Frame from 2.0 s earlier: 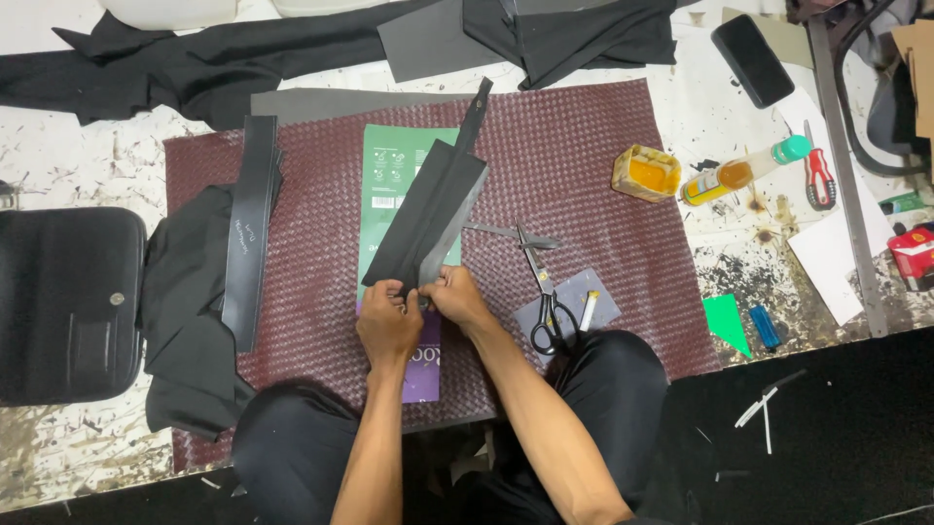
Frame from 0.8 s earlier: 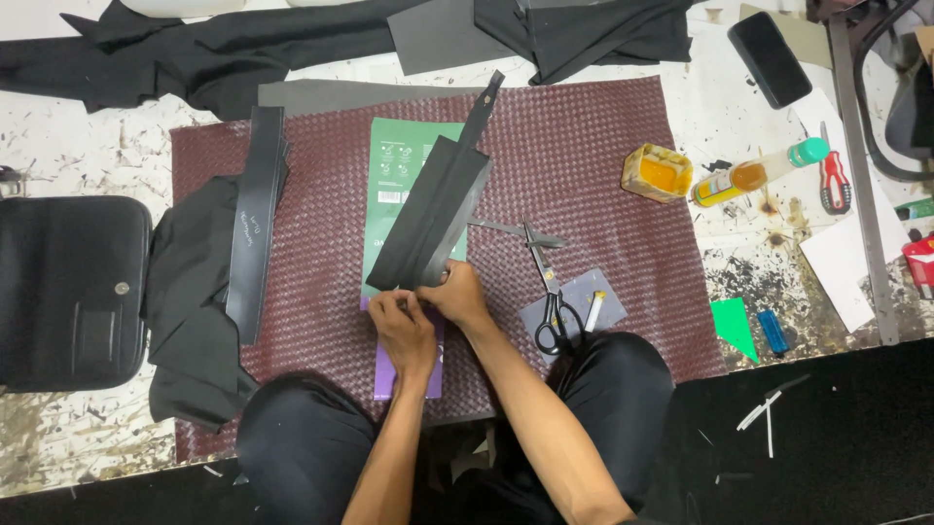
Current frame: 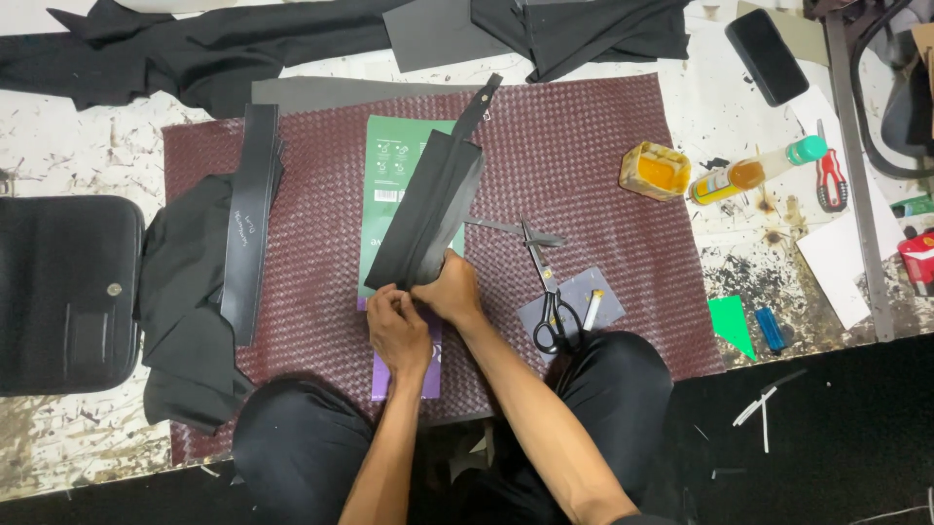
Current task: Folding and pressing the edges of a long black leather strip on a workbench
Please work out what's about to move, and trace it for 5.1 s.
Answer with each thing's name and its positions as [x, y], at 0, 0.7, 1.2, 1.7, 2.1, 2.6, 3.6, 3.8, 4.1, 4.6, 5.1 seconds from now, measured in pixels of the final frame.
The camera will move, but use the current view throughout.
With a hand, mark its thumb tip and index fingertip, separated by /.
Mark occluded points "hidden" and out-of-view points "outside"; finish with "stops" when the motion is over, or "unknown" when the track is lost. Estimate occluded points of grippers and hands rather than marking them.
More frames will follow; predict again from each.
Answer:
left hand: [406, 297]/[404, 299] [405, 295]/[402, 298] [407, 295]/[406, 298] [407, 297]/[405, 298] [389, 302]/[378, 299] [410, 305]/[375, 303] [423, 301]/[399, 294] [423, 302]/[405, 299] [414, 307]/[410, 308] [416, 305]/[412, 308] [400, 297]/[390, 288]
right hand: [408, 289]/[437, 271] [415, 286]/[423, 278] [415, 288]/[427, 295] [414, 291]/[426, 296] [408, 288]/[426, 296] [412, 289]/[425, 293] [417, 288]/[421, 287] [418, 291]/[425, 293] [413, 295]/[428, 294] [412, 291]/[427, 283] [406, 291]/[421, 279]

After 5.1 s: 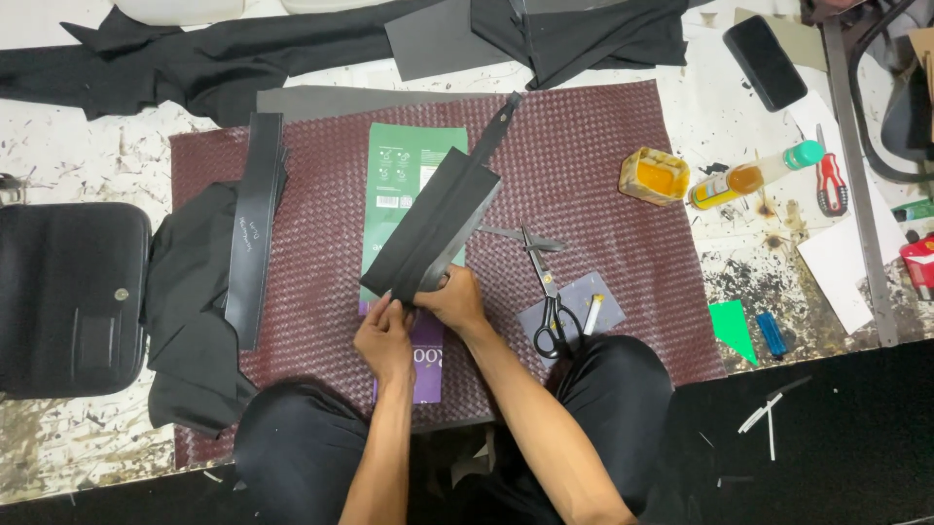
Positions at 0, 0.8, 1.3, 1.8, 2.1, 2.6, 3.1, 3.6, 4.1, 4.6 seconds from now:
right hand: [406, 296]/[420, 284] [399, 289]/[412, 272] [401, 295]/[410, 278] [421, 296]/[425, 280] [422, 294]/[429, 280] [416, 292]/[425, 286] [420, 293]/[434, 280] [415, 295]/[427, 280] [420, 297]/[444, 285] [411, 292]/[422, 271]

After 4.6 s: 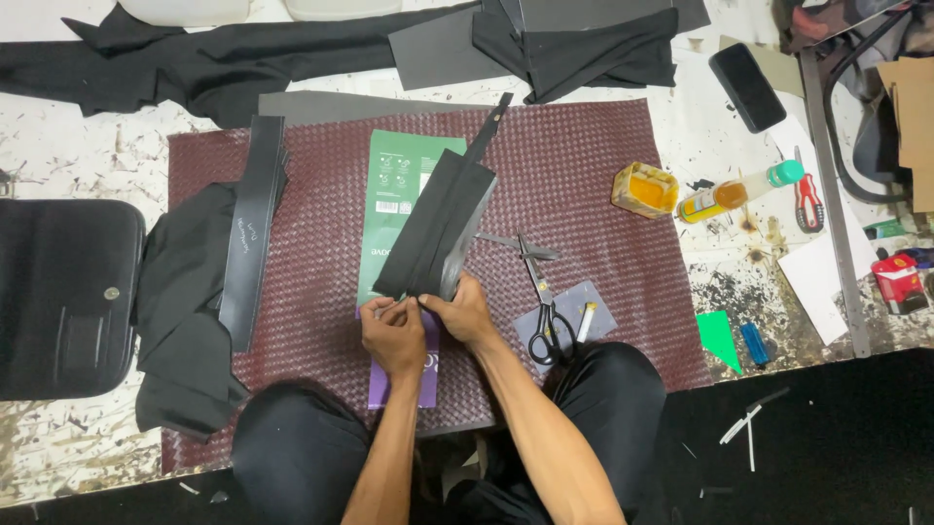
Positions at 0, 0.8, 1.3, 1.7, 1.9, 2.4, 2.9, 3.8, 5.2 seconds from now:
left hand: [415, 300]/[394, 299] [414, 302]/[393, 306] [424, 303]/[414, 294] [432, 301]/[425, 293] [427, 301]/[424, 289] [430, 301]/[421, 296] [428, 302]/[416, 293] [420, 307]/[413, 301] [427, 309]/[424, 307]
right hand: [412, 295]/[423, 275] [416, 299]/[431, 277] [445, 291]/[439, 284] [442, 296]/[444, 294] [439, 297]/[445, 296] [434, 300]/[448, 299] [428, 301]/[442, 295] [429, 302]/[442, 301] [432, 306]/[445, 302]

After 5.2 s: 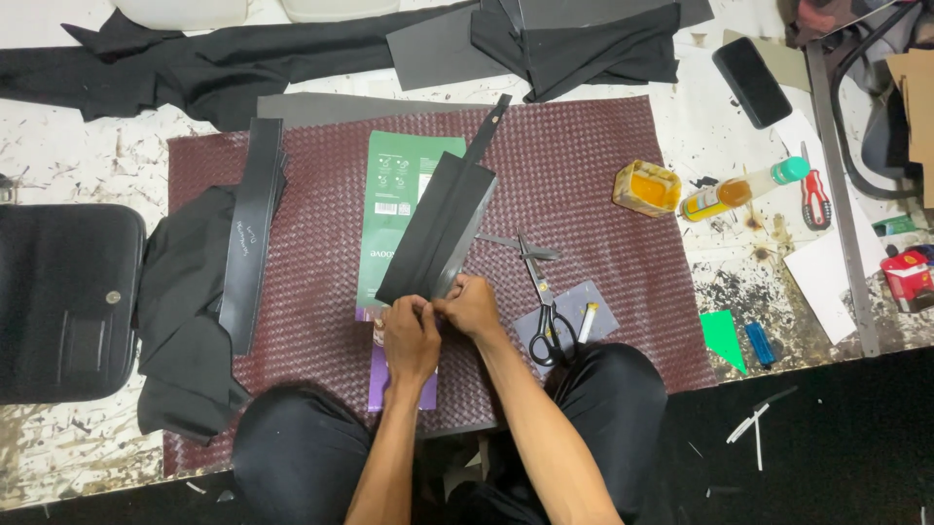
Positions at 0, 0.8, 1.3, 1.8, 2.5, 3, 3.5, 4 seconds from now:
left hand: [427, 309]/[424, 307] [424, 294]/[419, 295] [412, 288]/[408, 276] [412, 286]/[404, 276] [410, 288]/[417, 279] [422, 288]/[418, 278] [409, 284]/[422, 279] [419, 278]/[404, 269]
right hand: [432, 306]/[445, 302] [426, 300]/[445, 299] [428, 295]/[446, 301] [428, 294]/[447, 302] [429, 295]/[444, 302] [427, 287]/[445, 303] [430, 289]/[447, 306] [432, 280]/[444, 306]

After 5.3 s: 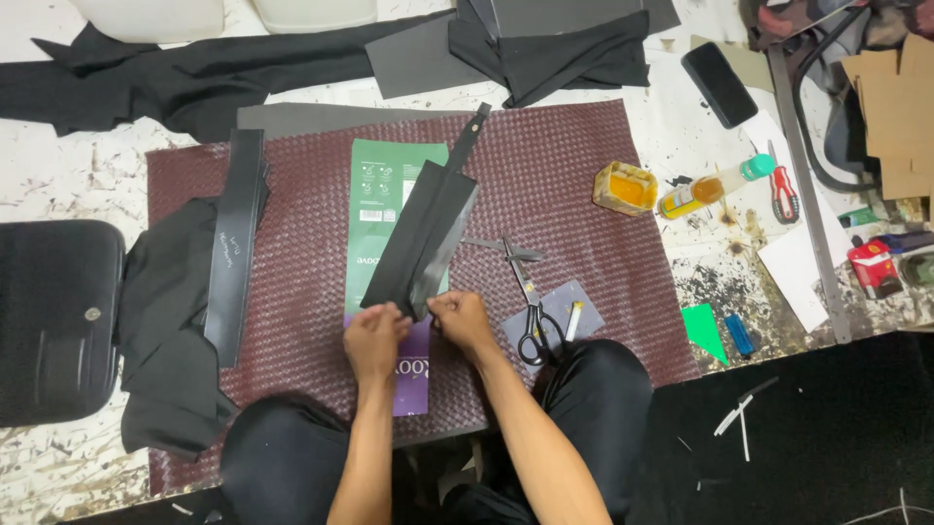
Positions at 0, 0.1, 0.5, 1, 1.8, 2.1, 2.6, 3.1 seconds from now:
black leather strip with lining and snap tab: [425, 239] [423, 240] [423, 242] [426, 244] [428, 246] [416, 240] [423, 221] [408, 211]
left hand: [397, 307]/[389, 306] [403, 315]/[394, 318] [400, 322]/[397, 323] [406, 325]/[398, 323] [397, 326]/[395, 319] [408, 306]/[389, 278] [400, 263]/[375, 229] [401, 242]/[393, 201]
right hand: [427, 305]/[428, 311] [428, 303]/[428, 313] [430, 305]/[429, 311] [427, 311]/[431, 327] [425, 311]/[434, 329] [411, 295]/[419, 321] [404, 256]/[412, 216] [425, 217]/[425, 196]

